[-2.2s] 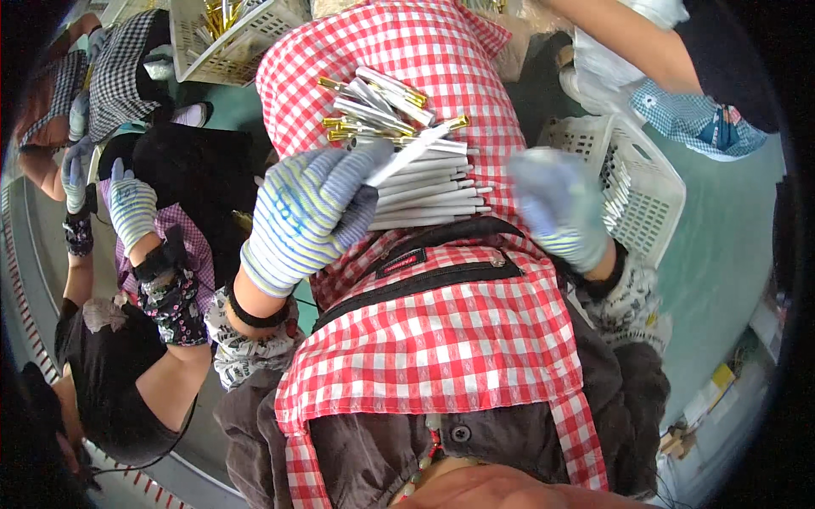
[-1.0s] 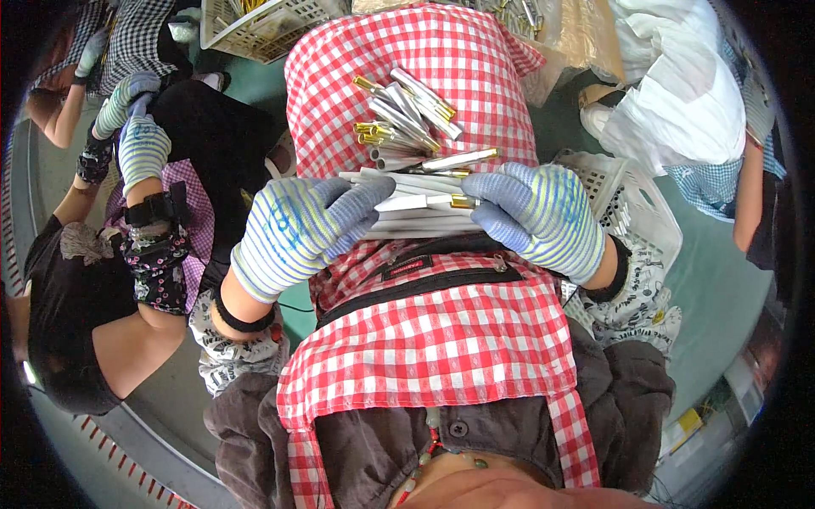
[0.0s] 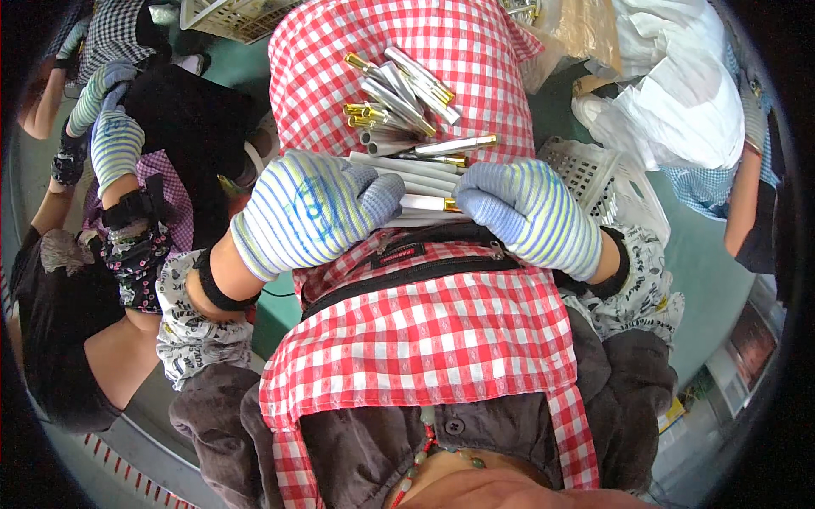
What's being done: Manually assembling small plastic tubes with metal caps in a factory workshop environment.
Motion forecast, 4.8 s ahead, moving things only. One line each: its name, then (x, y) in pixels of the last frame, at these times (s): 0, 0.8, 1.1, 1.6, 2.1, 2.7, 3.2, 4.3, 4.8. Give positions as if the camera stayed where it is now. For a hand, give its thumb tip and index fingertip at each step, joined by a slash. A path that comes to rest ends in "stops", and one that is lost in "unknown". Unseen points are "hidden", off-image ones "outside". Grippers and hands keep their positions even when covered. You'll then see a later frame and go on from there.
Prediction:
silver cap with gold end: (453, 204) (587, 266) hidden hidden hidden hidden hidden hidden hidden
silver cap with gold end: (456, 145) (456, 145) (456, 145) (456, 145) (456, 145) hidden hidden (395, 133) (398, 185)
white plastic tube: hidden hidden hidden hidden hidden hidden hidden (504, 164) (508, 214)
left hand: (377, 210)/(384, 182) (452, 150)/(493, 129) (451, 160)/(483, 137) (449, 159)/(479, 141) (396, 136)/(421, 115) (456, 148)/(487, 120) (480, 186)/(501, 162) (367, 152)/(392, 116) (386, 225)/(406, 165)
right hand: (459, 202)/(456, 194) (598, 247)/(589, 247) (529, 274)/(524, 282) (550, 254)/(557, 255) (546, 265)/(545, 261) (462, 201)/(452, 179) (480, 250)/(482, 214) (554, 194)/(548, 163) (559, 243)/(562, 218)

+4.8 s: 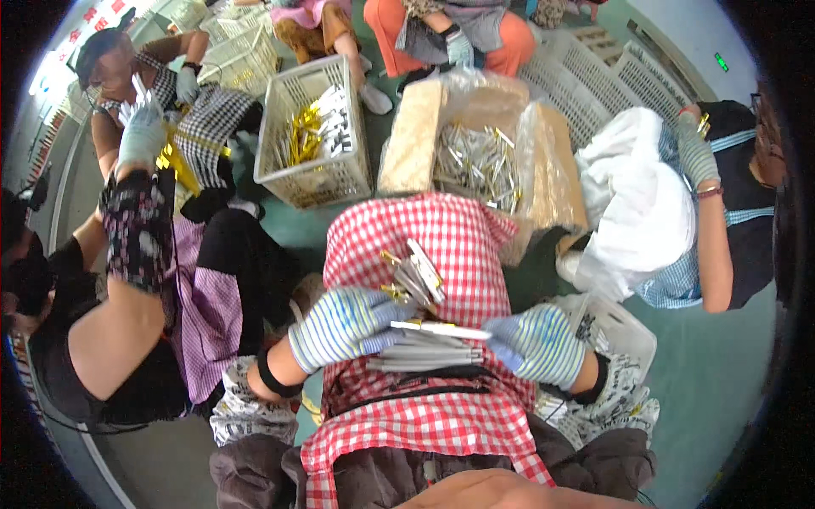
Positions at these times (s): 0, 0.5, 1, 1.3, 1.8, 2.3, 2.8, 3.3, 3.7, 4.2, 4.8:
silver cap with gold end: (405, 324) (415, 350) (446, 352) (461, 353) (485, 354) hidden hidden hidden hidden hidden hidden
white plastic tube: (461, 332) (450, 356) (451, 358) (448, 358) hidden hidden hidden hidden hidden hidden hidden
left hand: (397, 336)/(408, 308) (395, 361)/(412, 338) (405, 358)/(432, 344) (414, 356)/(431, 343) (458, 375)/(480, 342) (399, 316)/(414, 295) (386, 328)/(409, 310) (383, 318)/(396, 301) (377, 310)/(386, 293) (389, 312)/(397, 293) (395, 317)/(403, 308)
right hand: (491, 343)/(494, 331) (473, 364)/(473, 361) (466, 364)/(472, 358) (464, 365)/(473, 354) (505, 365)/(502, 348) (594, 431)/(592, 431) (548, 408)/(548, 408) (545, 417)/(545, 417) (545, 393)/(548, 394) (467, 345)/(465, 330) (443, 349)/(433, 329)

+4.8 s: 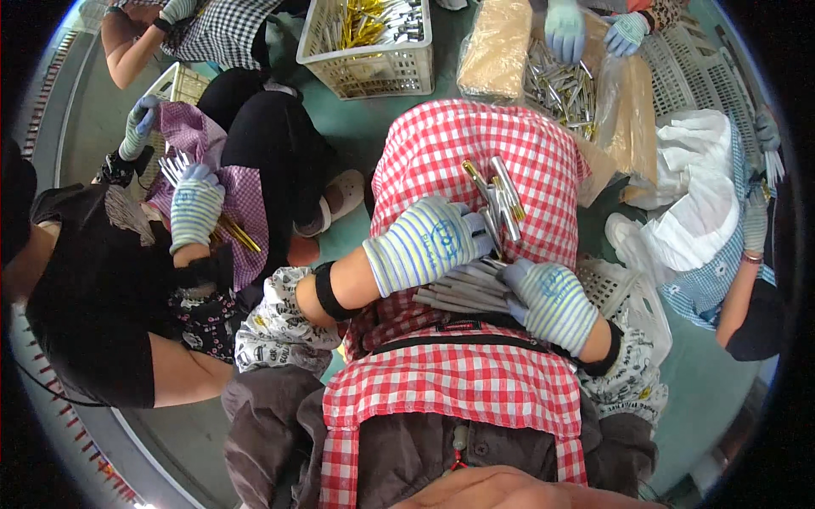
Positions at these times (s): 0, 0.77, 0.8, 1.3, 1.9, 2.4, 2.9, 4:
white plastic tube: hidden (564, 305) (566, 307) (544, 303) (553, 255) (536, 265) stops
silver cap with gold end: hidden hidden hidden (467, 237) (463, 247) (452, 290) stops
left hand: (468, 252)/(479, 242) (446, 231)/(469, 214) (447, 231)/(468, 213) (454, 229)/(470, 221) (460, 256)/(471, 237) (490, 280)/(513, 253) (496, 263)/(509, 249) (471, 251)/(494, 232)
right hand: (509, 302)/(505, 276) (572, 316)/(570, 304) (575, 317)/(571, 306) (578, 310)/(570, 299) (565, 284)/(562, 282) (547, 287)/(540, 287) (548, 295)/(542, 285) (559, 284)/(559, 270)

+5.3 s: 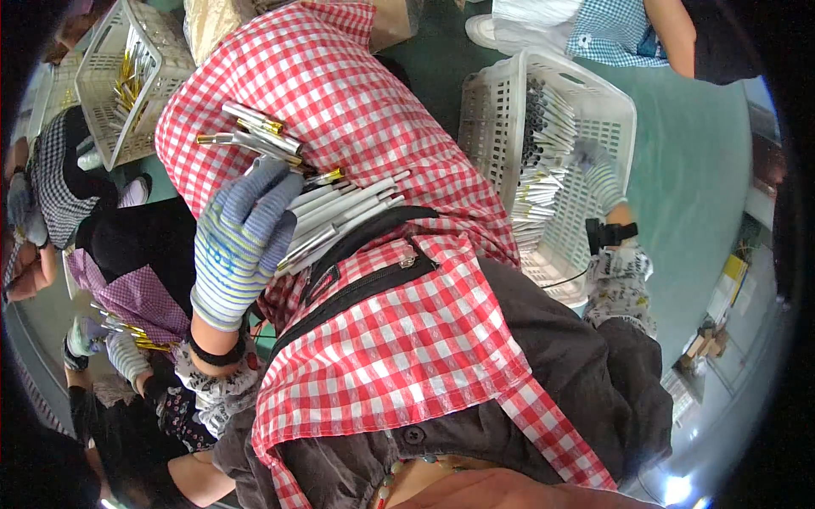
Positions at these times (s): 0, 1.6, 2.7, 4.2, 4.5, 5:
silver cap with gold end: (306, 249) (306, 249) (230, 265) (234, 209) (274, 215) hidden
white plastic tube: hidden hidden (293, 233) (286, 170) (330, 195) (374, 223)
left hand: (283, 220)/(295, 180) (245, 274)/(238, 249) (221, 302)/(203, 270) (234, 219)/(230, 184) (276, 222)/(274, 188) (339, 250)/(349, 213)
right hand: (577, 160)/(573, 150) (327, 255)/(321, 238) (388, 193)/(361, 226) (335, 160)/(347, 146) (363, 191)/(365, 202) (413, 226)/(411, 209)

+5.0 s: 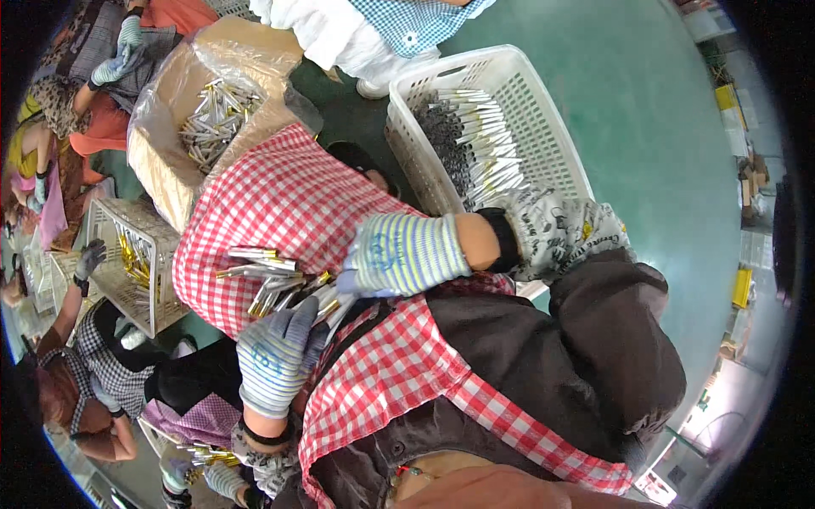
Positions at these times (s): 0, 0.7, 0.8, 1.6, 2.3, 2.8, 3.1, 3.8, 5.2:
white plastic tube: hidden hidden hidden hidden (246, 273) (226, 243) (228, 254) (264, 316) (329, 318)
silver cap with gold end: hidden hidden hidden hidden hidden (209, 324) (208, 318) hidden (281, 355)
left hand: (317, 330)/(309, 301) (259, 315)/(254, 286) (251, 319)/(243, 292) (269, 323)/(263, 298) (214, 353)/(200, 326) (212, 344)/(202, 315) (212, 337)/(203, 310) (257, 350)/(254, 327) (270, 371)/(250, 356)
right hand: (362, 292)/(358, 280) (513, 174)/(511, 173) (517, 177)/(512, 173) (316, 335)/(321, 332) (288, 269)/(252, 252) (245, 254)/(230, 235) (229, 269)/(220, 248) (284, 296)/(260, 279) (340, 313)/(351, 305)

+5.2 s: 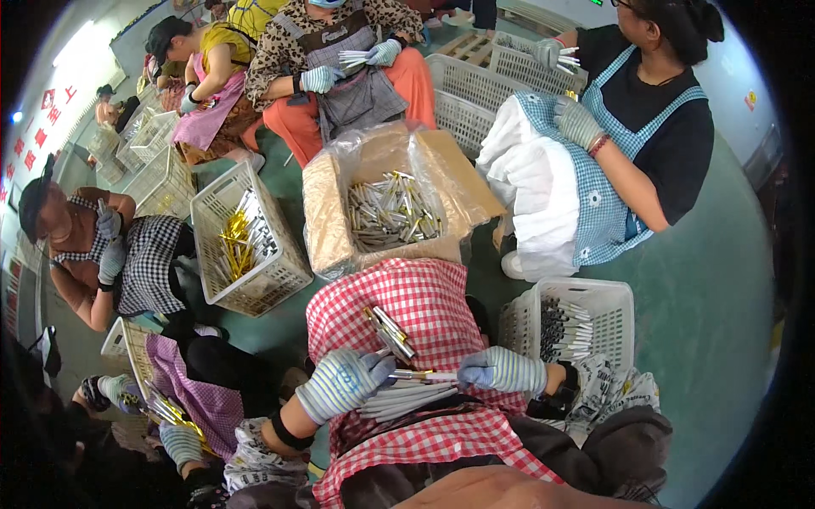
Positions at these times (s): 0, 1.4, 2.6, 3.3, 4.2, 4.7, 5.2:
white plastic tube: hidden hidden (460, 360) (461, 370) (426, 392) (434, 390) hidden
left hand: (383, 379)/(389, 361) (379, 328)/(387, 313) (392, 386)/(402, 357) (400, 394)/(413, 376) (397, 397)/(406, 369) (417, 393)/(421, 362) (410, 353)/(423, 331)
right hand: (460, 373)/(459, 378) (538, 354)/(539, 350) (473, 354)/(468, 358) (457, 371)/(451, 374) (445, 396)/(446, 387) (450, 390)/(444, 391) (566, 343)/(561, 336)

